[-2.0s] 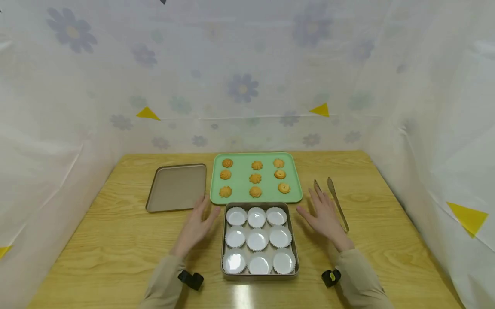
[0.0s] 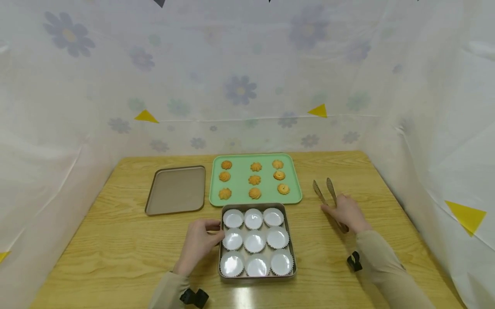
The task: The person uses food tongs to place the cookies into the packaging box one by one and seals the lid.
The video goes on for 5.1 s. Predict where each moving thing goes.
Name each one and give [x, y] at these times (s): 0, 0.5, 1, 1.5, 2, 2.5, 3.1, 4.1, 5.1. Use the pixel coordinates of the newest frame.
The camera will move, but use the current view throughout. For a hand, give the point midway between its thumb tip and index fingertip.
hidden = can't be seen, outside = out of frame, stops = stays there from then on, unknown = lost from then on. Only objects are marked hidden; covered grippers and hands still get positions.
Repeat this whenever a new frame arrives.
metal food tongs: [330, 200] [328, 197] [323, 188] [311, 189] [303, 192] [300, 191] [298, 191] [297, 191] [282, 188]
round swirl cookie: [283, 189] [283, 189] [283, 189] [283, 189] [283, 189] [283, 189] [284, 188] [284, 186] [263, 185]
right hand: [331, 209] [334, 209] [330, 199] [319, 196] [311, 197] [308, 197] [306, 195] [307, 198] [289, 197]

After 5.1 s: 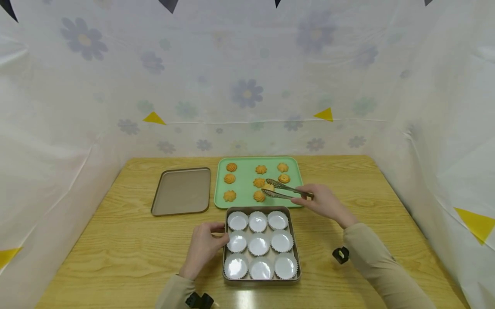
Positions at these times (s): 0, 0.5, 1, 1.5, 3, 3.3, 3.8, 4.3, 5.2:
metal food tongs: [288, 191] [273, 200] [262, 210] [258, 216] [254, 218] [255, 215] [276, 194] [296, 186] [295, 184]
round swirl cookie: [268, 187] [253, 198] [243, 210] [240, 218] [238, 224] stops
right hand: [294, 200] [281, 205] [271, 213] [269, 222] [269, 225] [266, 218] [284, 199] [301, 192] [300, 190]

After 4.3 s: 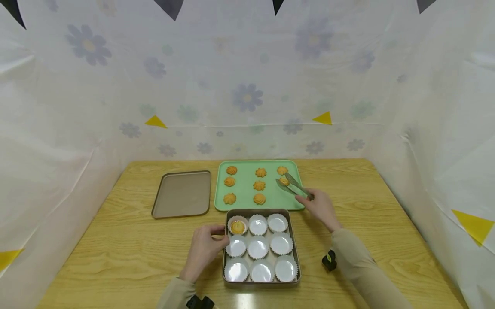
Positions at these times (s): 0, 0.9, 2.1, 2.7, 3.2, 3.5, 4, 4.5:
round swirl cookie: [285, 181] [285, 181] [286, 180] [286, 181] [285, 180] [282, 179] [278, 180] [272, 187]
right hand: [301, 195] [300, 193] [299, 192] [300, 192] [301, 191] [300, 191] [299, 193] [295, 203]

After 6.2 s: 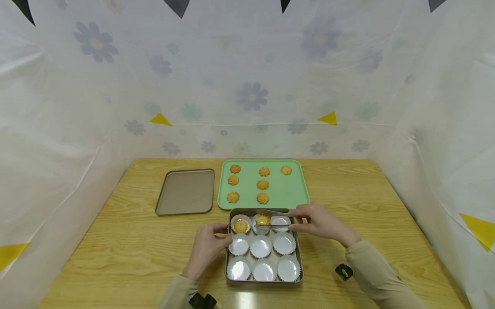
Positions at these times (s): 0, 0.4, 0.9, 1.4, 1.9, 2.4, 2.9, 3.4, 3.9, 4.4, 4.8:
metal food tongs: [278, 219] [276, 220] [275, 221] [274, 221] [274, 222] [272, 218] [289, 194] [299, 178] [296, 174] stops
right hand: [290, 225] [288, 226] [286, 224] [286, 225] [290, 228] [287, 225] [300, 204] [308, 189] [303, 182] stops

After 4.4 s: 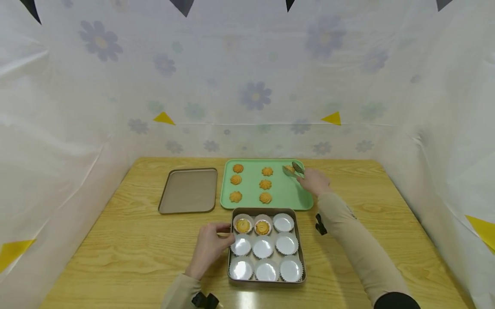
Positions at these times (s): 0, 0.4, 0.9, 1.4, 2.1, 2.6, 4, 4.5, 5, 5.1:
metal food tongs: [297, 173] [297, 172] [298, 172] [301, 175] [303, 180] [301, 191] [297, 215] stops
flower-shaped golden cookie: [290, 168] [290, 169] [289, 168] [292, 170] [290, 175] [285, 186] [282, 218] stops
right hand: [304, 181] [304, 182] [304, 182] [311, 186] [316, 193] [318, 203] [314, 221] stops

